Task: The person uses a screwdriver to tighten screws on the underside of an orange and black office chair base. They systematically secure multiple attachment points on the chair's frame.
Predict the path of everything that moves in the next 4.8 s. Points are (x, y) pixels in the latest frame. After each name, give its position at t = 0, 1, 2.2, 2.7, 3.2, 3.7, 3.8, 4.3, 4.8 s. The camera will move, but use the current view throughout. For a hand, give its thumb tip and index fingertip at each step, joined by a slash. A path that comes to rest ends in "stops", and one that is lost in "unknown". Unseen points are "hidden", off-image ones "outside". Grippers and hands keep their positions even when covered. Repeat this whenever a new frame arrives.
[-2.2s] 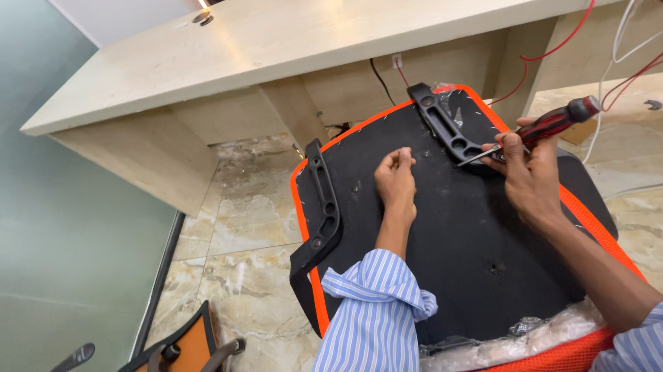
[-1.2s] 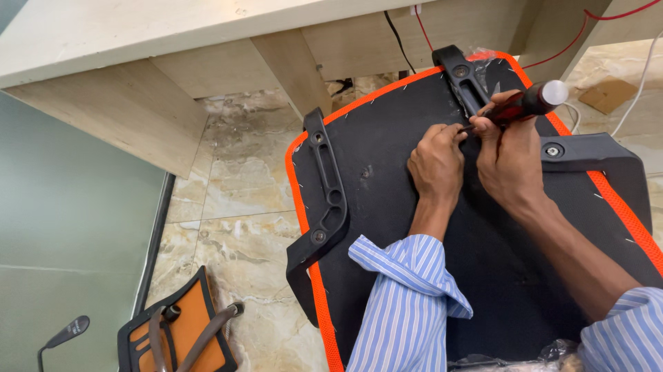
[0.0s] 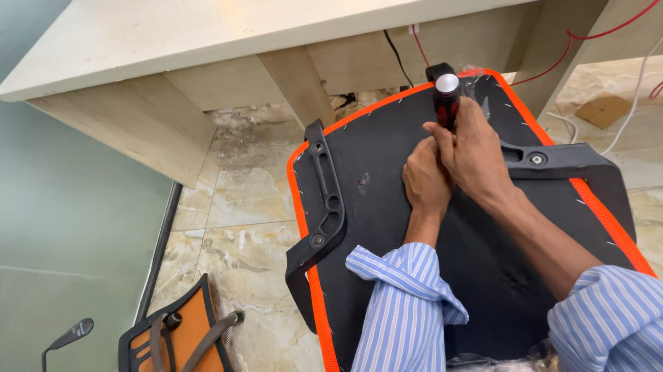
red and black screwdriver: (446, 105) (456, 95) (460, 99) (445, 103) (452, 104) (471, 101) (488, 106) (489, 117) (491, 130)
left hand: (451, 139)/(451, 142) (444, 145)/(437, 167) (445, 138)/(437, 146) (451, 142)/(446, 149) (450, 136)/(448, 150) (458, 141)/(452, 146) (458, 146)/(456, 144) (455, 150)/(450, 154) (456, 142)/(453, 150)
right hand: (430, 125)/(455, 111) (408, 96)/(447, 85) (436, 125)/(456, 57) (416, 118)/(451, 90) (419, 118)/(452, 99) (457, 118)/(477, 84) (468, 120)/(491, 94) (469, 132)/(499, 121) (474, 140)/(498, 123)

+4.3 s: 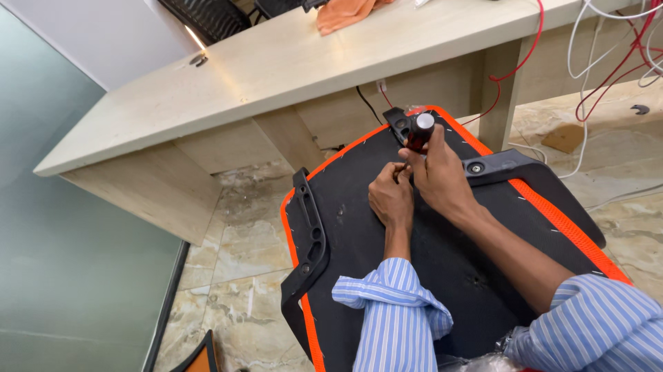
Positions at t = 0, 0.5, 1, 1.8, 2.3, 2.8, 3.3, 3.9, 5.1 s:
red and black screwdriver: (418, 136) (420, 146) (418, 144) (395, 130) (390, 133) (408, 123) (389, 128) (376, 135) (386, 131)
left hand: (406, 165)/(404, 169) (404, 158)/(404, 165) (397, 157)/(400, 158) (399, 155)/(400, 162) (404, 157)/(400, 163) (403, 157)/(401, 159) (400, 158)/(395, 153) (403, 154)/(399, 167) (400, 156)/(406, 166)
right hand: (406, 150)/(427, 138) (409, 155)/(424, 140) (401, 153)/(415, 132) (386, 146)/(399, 120) (385, 149)/(395, 128) (397, 136)/(405, 119) (389, 144)/(393, 118) (372, 151)/(380, 123) (375, 149)/(387, 131)

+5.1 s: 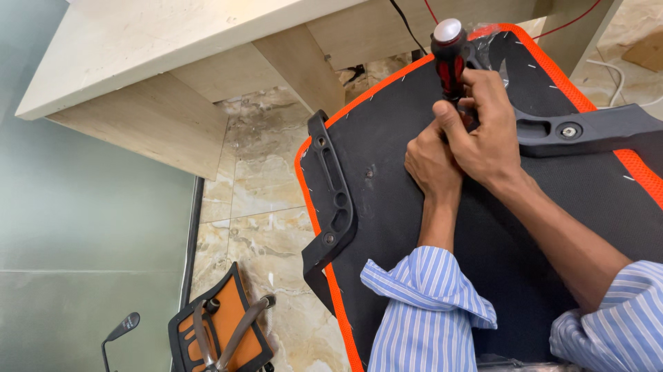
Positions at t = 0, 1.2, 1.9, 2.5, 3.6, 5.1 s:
red and black screwdriver: (451, 77) (464, 63) (450, 79) (453, 88) (476, 67) (474, 75)
left hand: (457, 114)/(461, 128) (460, 119)/(456, 119) (454, 117)/(452, 130) (457, 121)/(454, 124) (462, 123)/(460, 113) (456, 122)/(453, 118)
right hand: (432, 103)/(452, 78) (456, 101)/(472, 68) (455, 109)/(454, 80) (454, 111)/(457, 85) (468, 107)/(470, 79) (461, 110)/(460, 95)

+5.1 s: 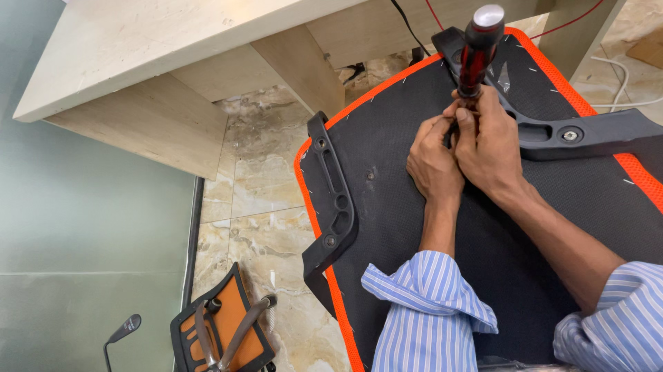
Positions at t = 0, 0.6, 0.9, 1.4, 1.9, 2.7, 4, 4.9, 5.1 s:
red and black screwdriver: (472, 72) (447, 91) (440, 95) (437, 85) (462, 86) (442, 97) (451, 103) (469, 101) (481, 104)
left hand: (456, 120)/(453, 116) (454, 122)/(450, 125) (453, 121)/(456, 134) (448, 120)/(449, 128) (456, 125)/(457, 133) (451, 128)/(453, 137) (455, 127)/(454, 140) (464, 126)/(462, 124) (459, 128)/(460, 126)
right hand: (460, 109)/(460, 93) (447, 116)/(459, 93) (450, 117)/(450, 84) (439, 119)/(452, 102) (457, 115)/(453, 99) (452, 120)/(454, 96) (449, 123)/(450, 117) (456, 124)/(464, 111) (457, 121)/(465, 102)

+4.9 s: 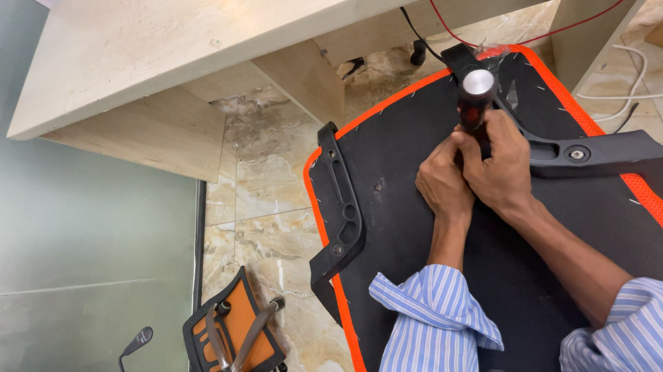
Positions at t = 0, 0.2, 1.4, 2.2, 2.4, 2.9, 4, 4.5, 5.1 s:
red and black screwdriver: (472, 111) (485, 114) (464, 93) (458, 108) (440, 107) (455, 95) (480, 94) (507, 103) (472, 88)
left hand: (467, 136)/(465, 133) (462, 137)/(462, 134) (462, 137)/(463, 143) (457, 136)/(457, 144) (452, 136)/(452, 139) (459, 140)/(457, 140) (461, 144)/(459, 135) (461, 139)/(460, 141) (469, 132)/(461, 126)
right hand: (458, 134)/(468, 121) (460, 132)/(468, 112) (453, 118)/(469, 88) (437, 125)/(453, 97) (444, 123)/(445, 104) (467, 110)/(461, 108) (468, 116)/(462, 107) (462, 112)/(487, 98) (485, 103)/(472, 88)

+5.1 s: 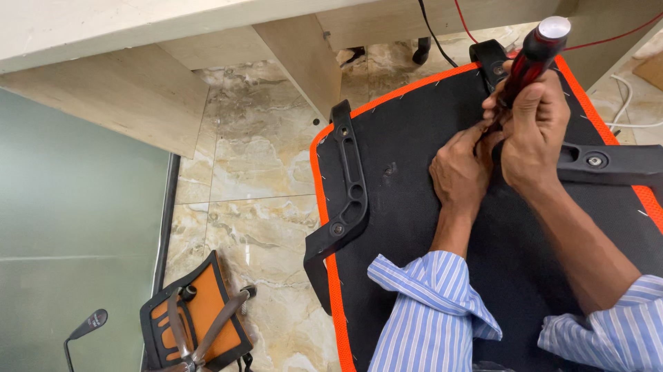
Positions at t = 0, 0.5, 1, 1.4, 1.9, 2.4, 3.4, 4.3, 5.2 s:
red and black screwdriver: (518, 81) (507, 91) (511, 81) (521, 78) (508, 84) (509, 78) (505, 76) (512, 82) (526, 73)
left hand: (497, 129)/(486, 123) (489, 129)/(485, 120) (484, 130)/(485, 116) (484, 130)/(484, 126) (484, 130)/(486, 129) (484, 127)/(482, 123) (486, 134)/(483, 127) (491, 135)/(485, 125) (483, 141)/(489, 136)
right hand: (534, 97)/(514, 82) (537, 100)/(508, 84) (530, 88)/(495, 78) (506, 94)/(514, 80) (514, 101)/(507, 92) (525, 91)/(499, 97) (509, 93)/(495, 94) (478, 100)/(490, 81) (526, 92)/(518, 79)

